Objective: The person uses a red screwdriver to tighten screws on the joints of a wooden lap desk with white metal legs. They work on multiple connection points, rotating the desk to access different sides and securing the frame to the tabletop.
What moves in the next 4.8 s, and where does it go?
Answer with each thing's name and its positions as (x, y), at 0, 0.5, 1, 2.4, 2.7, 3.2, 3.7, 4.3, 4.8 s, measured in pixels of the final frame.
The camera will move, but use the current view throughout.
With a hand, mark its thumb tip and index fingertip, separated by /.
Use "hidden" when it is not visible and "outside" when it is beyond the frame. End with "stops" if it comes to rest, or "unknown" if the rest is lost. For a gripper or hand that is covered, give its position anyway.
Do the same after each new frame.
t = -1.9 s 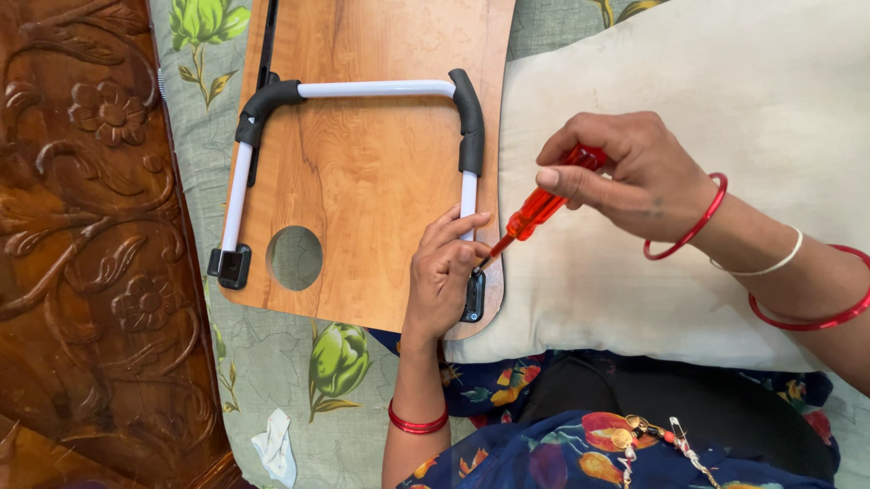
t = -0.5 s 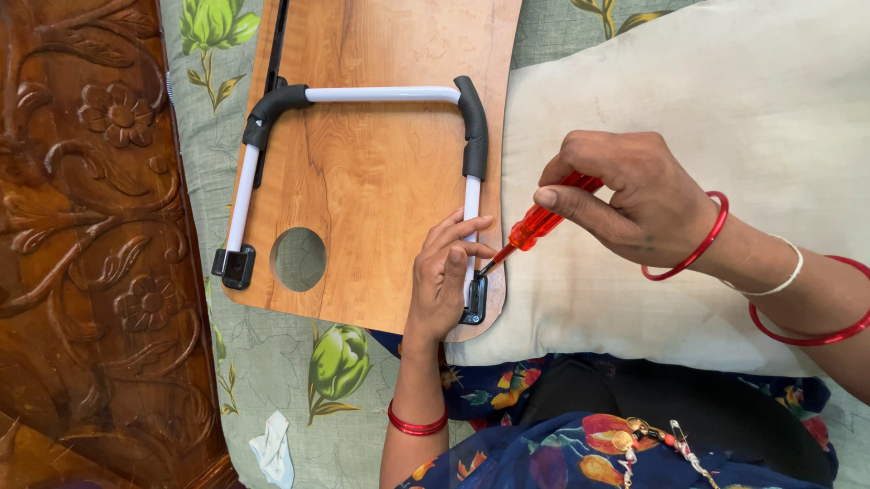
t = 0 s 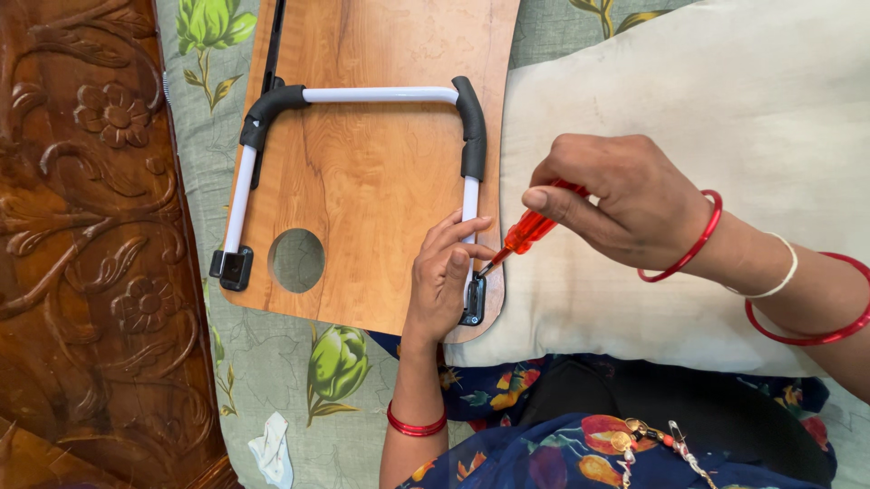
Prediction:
red screwdriver: (534, 225) (522, 226) (526, 220) (545, 201) (544, 201) (544, 199) (545, 198) stops
left hand: (463, 249)/(492, 256) (471, 254)/(494, 256) (494, 260)/(496, 257) (484, 249)/(491, 245) stops
right hand: (530, 202)/(548, 197) (510, 200)/(527, 191) (515, 196)/(529, 176) (543, 153)/(555, 162) (539, 160)/(554, 162) (538, 158)/(556, 159) (540, 152)/(555, 155) (550, 139)/(562, 149) (547, 144)/(562, 154)

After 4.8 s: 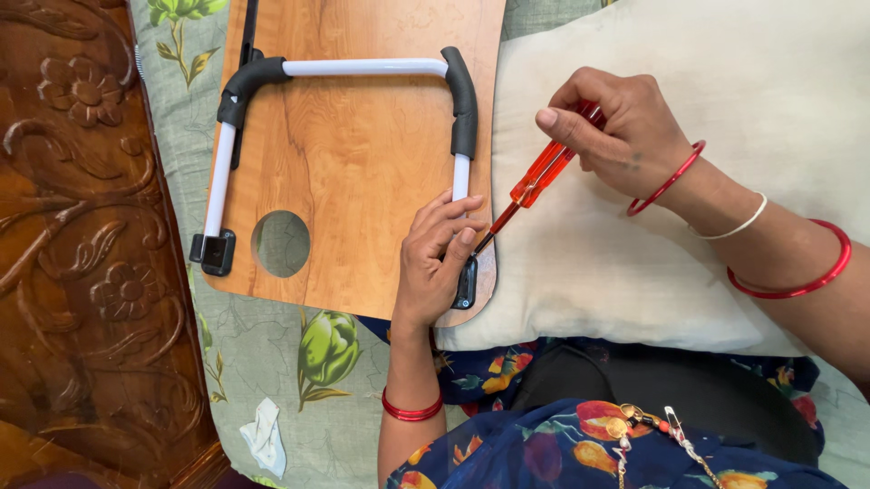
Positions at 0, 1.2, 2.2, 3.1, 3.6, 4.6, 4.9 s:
red screwdriver: (544, 170) (508, 193) (532, 179) (525, 183) (515, 190) (491, 202) (477, 219)
left hand: (475, 229)/(484, 225) (427, 223)/(477, 204) (419, 217)/(472, 189) (420, 221)/(473, 192) (459, 219)/(487, 214) (488, 249)/(494, 232) (487, 251)/(491, 232)
right hand: (541, 115)/(556, 127) (497, 186)/(517, 168) (527, 189)/(552, 169) (520, 196)/(544, 175) (518, 216)/(549, 177) (480, 206)/(496, 156) (471, 226)/(476, 193)

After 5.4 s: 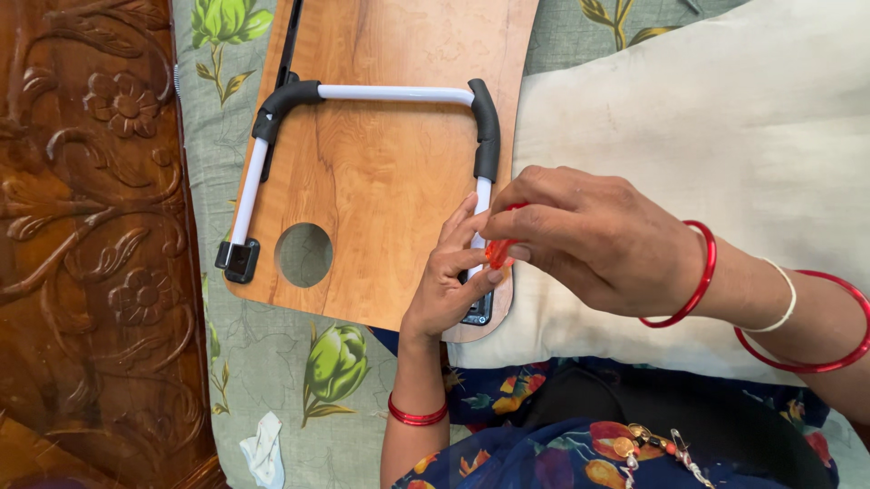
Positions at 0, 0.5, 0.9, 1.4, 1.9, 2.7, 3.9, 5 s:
red screwdriver: (500, 246) (509, 235) (510, 243) (512, 237) (519, 223) (526, 214) (524, 233) (527, 238)
left hand: (506, 278)/(509, 266) (510, 277)/(509, 262) (513, 281)/(509, 268) (508, 274)/(512, 264) (509, 265)/(510, 252) (510, 259)/(512, 243) (505, 272)/(511, 257) (506, 267)/(512, 252)
right hand: (514, 254)/(485, 232) (521, 225)/(548, 204) (516, 244)/(518, 212) (525, 218)/(508, 195) (545, 183)/(518, 171) (562, 174)/(526, 161) (534, 215)/(518, 189) (532, 226)/(535, 197)

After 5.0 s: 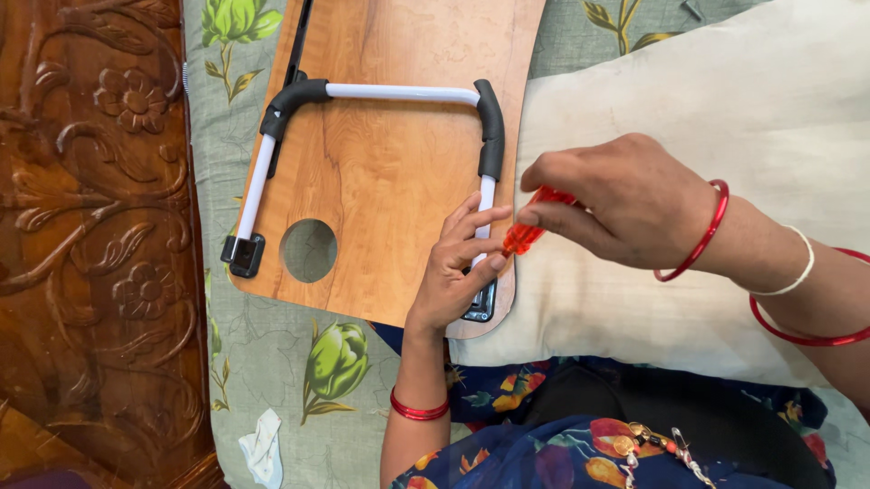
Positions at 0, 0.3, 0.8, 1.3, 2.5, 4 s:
red screwdriver: (526, 231) (527, 235) (526, 233) (537, 231) (540, 231) (543, 242)
right hand: (531, 219)/(534, 190) (540, 235)/(526, 220) (532, 228)/(535, 198) (528, 217)/(537, 182) (531, 253)/(538, 206) (532, 267)/(570, 241)

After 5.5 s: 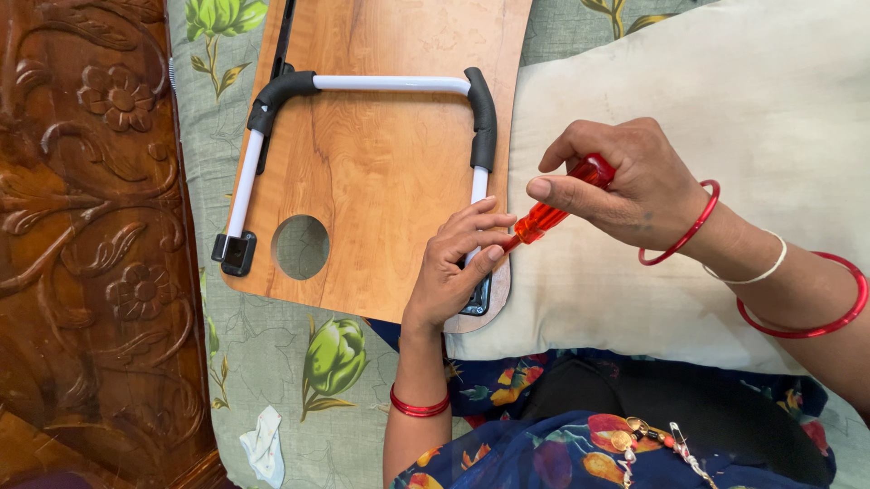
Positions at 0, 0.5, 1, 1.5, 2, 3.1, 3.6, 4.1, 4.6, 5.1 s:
red screwdriver: (548, 215) (548, 215) (552, 216) (559, 207) (554, 210) (532, 225) (535, 233) stops
right hand: (537, 187)/(556, 180) (539, 189)/(555, 181) (546, 187)/(562, 181) (553, 172)/(569, 172) (553, 175)/(564, 179) (526, 216)/(540, 197) (531, 224)/(558, 215) stops

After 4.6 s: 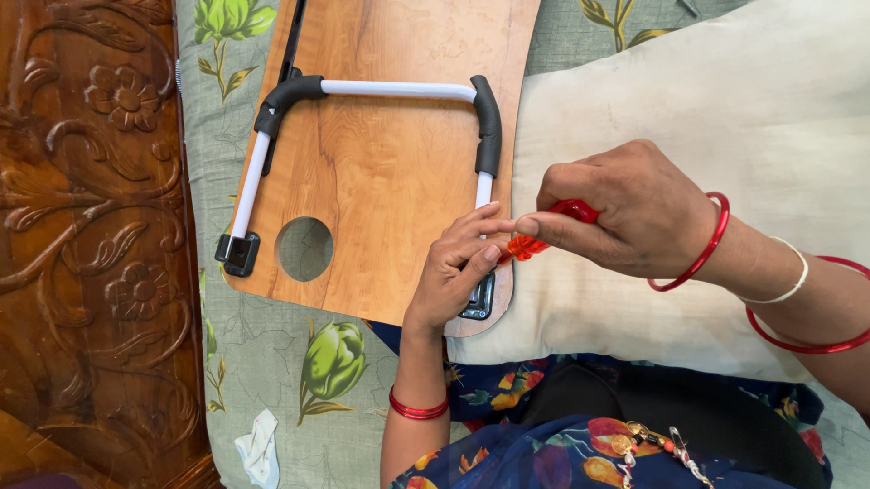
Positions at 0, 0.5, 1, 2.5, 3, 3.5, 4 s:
red screwdriver: (533, 239) (535, 239) (534, 237) (514, 247) (530, 238) (523, 256) (529, 247)
left hand: (499, 252)/(514, 253) (501, 252)/(517, 253) (502, 253)/(519, 252) (510, 265)/(523, 249) (513, 267)/(511, 261) (506, 264)/(521, 257) (488, 253)/(511, 252)
right hand: (528, 231)/(557, 222) (532, 230)/(562, 223) (528, 256)/(561, 231) (524, 250)/(522, 223) (527, 243)/(536, 191) (541, 269)/(524, 252) (531, 261)/(526, 212)

